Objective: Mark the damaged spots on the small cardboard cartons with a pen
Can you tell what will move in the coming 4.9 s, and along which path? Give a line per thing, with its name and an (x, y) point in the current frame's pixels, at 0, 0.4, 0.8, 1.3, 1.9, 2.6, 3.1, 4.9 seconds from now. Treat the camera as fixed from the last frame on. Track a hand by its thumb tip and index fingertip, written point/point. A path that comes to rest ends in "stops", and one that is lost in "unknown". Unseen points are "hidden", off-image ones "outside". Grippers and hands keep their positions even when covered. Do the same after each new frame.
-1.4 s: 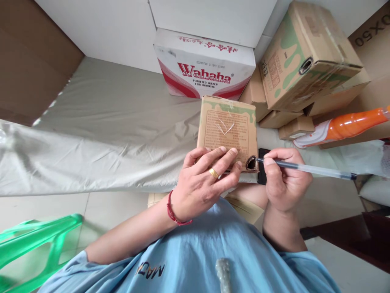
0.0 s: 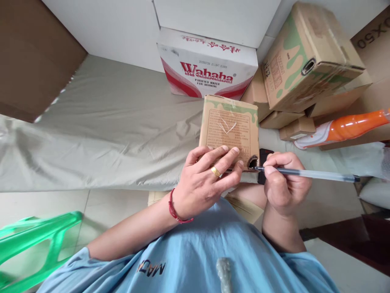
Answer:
clear pen with black grip: (307, 173) (305, 175) (309, 175) (309, 175) (316, 173) (298, 153) hidden hidden
black smartphone: (264, 164) (264, 164) (264, 164) (264, 164) (264, 164) (264, 164) (264, 164) (268, 197)
right hand: (264, 165)/(261, 171) (265, 168)/(262, 174) (269, 168)/(265, 174) (270, 167)/(266, 175) (276, 163)/(273, 168) (276, 149)/(274, 157) unknown

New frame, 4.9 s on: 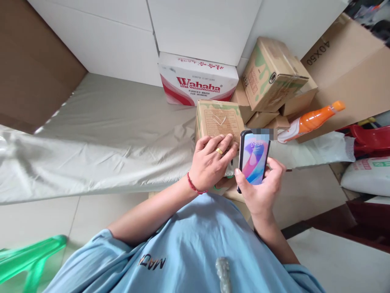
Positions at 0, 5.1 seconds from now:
taped brown carton with green print: (219, 128) (57, 77)
left hand: (230, 152)/(237, 146) (82, 115)/(4, 101)
right hand: (236, 170)/(263, 159) (193, 169)/(190, 158)

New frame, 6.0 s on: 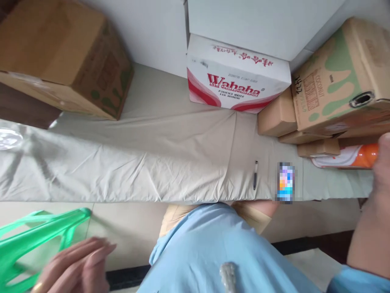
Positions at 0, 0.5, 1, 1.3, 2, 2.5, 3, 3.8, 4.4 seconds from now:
coconut carton marked 2422: (344, 77) (298, 113) (251, 150) (222, 173) (212, 175) (210, 176) (210, 176) (225, 175) (226, 175)

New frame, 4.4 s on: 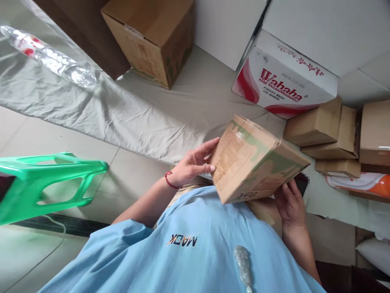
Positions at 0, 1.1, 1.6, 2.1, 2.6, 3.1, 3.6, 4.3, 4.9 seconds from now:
clear pen with black grip: hidden hidden hidden hidden hidden (272, 173) (280, 173) (291, 157) (287, 157)
coconut carton marked 2422: (256, 160) (255, 158) (244, 155) (263, 150) (261, 153) (234, 157) (230, 155) stops
left hand: (217, 168)/(221, 139) (210, 131)/(218, 124) (204, 138)/(207, 132) (231, 168)/(222, 124) (213, 164)/(224, 137) (198, 147)/(195, 150) (254, 183)/(259, 168) (249, 188)/(260, 167) (250, 185)/(259, 167)
right hand: (281, 183)/(283, 174) (287, 192)/(289, 169) (266, 205)/(285, 184) (309, 192)/(289, 168) (277, 183)/(288, 165) (266, 175)/(267, 170) (277, 172)/(279, 177) (281, 143)/(280, 143) (277, 145)/(277, 145)

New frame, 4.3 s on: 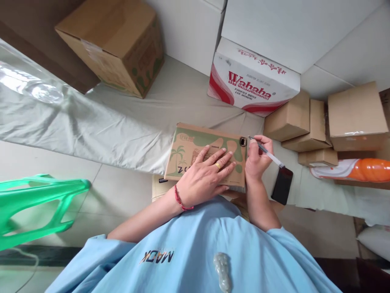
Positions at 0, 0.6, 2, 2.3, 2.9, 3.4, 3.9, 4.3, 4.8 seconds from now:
clear pen with black grip: (266, 152) (263, 152) (263, 149) (265, 148) (265, 143) stops

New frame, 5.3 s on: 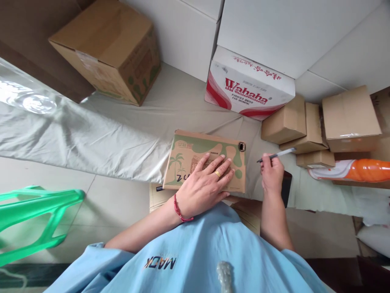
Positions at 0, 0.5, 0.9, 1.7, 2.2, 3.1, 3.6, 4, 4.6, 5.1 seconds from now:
clear pen with black grip: (275, 155) (281, 164) (265, 143) (262, 142) (261, 142) (265, 144) stops
right hand: (263, 153)/(259, 161) (266, 161)/(262, 164) (251, 143)/(247, 147) (248, 142)/(245, 146) (247, 142)/(245, 146) (251, 143)/(248, 147) (253, 143)/(251, 148) stops

